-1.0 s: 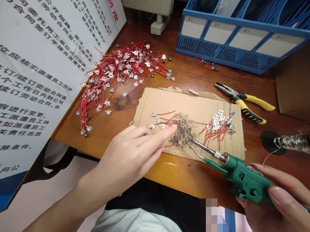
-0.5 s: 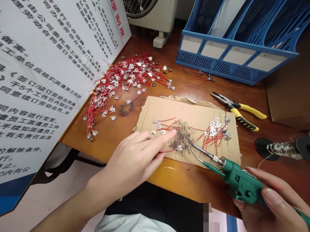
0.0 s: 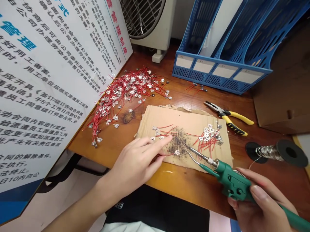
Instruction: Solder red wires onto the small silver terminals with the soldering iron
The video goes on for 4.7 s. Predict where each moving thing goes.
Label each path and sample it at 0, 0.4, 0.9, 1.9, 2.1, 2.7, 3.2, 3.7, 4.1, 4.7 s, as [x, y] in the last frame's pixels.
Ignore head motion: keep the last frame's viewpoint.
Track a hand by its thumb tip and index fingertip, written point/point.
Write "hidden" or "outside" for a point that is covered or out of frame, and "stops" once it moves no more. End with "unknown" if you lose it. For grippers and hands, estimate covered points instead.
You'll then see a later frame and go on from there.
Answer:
green soldering iron: [238, 183] [241, 184] [254, 183] [230, 188] stops
right hand: [243, 179]/[235, 171] [248, 179]/[237, 170] [260, 178]/[246, 167] [227, 179]/[219, 167] [226, 179]/[220, 168] [228, 178]/[221, 168] [228, 179]/[222, 167] [228, 178]/[223, 168] [229, 180]/[224, 169] [228, 181]/[225, 170]

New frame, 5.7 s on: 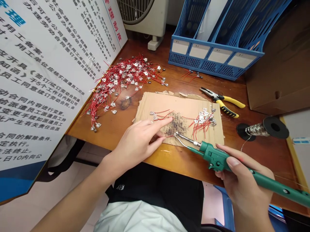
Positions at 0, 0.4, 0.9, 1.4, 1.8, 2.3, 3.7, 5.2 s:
green soldering iron: [222, 161] [226, 159] [234, 156] [238, 156] [238, 156] [245, 154] [254, 145] [251, 145]
silver terminal with red wire: hidden hidden hidden hidden hidden hidden [160, 112] [170, 128]
left hand: [161, 136]/[172, 120] [161, 137]/[172, 121] [161, 136]/[171, 120] [161, 136]/[170, 122] [163, 135]/[171, 122] [163, 135]/[173, 123] [158, 112]/[155, 114] [165, 126]/[165, 126]
right hand: [221, 154]/[218, 146] [228, 154]/[220, 146] [239, 152]/[229, 143] [243, 151]/[230, 141] [242, 151]/[230, 141] [258, 151]/[236, 139] [287, 150]/[251, 134] [289, 151]/[249, 133]

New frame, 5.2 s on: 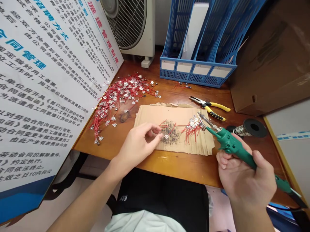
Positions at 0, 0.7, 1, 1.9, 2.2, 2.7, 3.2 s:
green soldering iron: [233, 146] [236, 147] [236, 147] [235, 147] [233, 146] [230, 150] [219, 159]
left hand: [160, 135]/[160, 134] [169, 131]/[166, 137] [161, 136]/[163, 134] [157, 141]/[159, 144] [159, 140]/[162, 142] [155, 141]/[163, 138] [156, 141]/[162, 138]
right hand: [258, 148]/[233, 135] [261, 150]/[233, 136] [260, 148]/[232, 135] [258, 149]/[233, 136] [257, 148]/[232, 136] [247, 149]/[228, 139] [223, 156]/[215, 145]

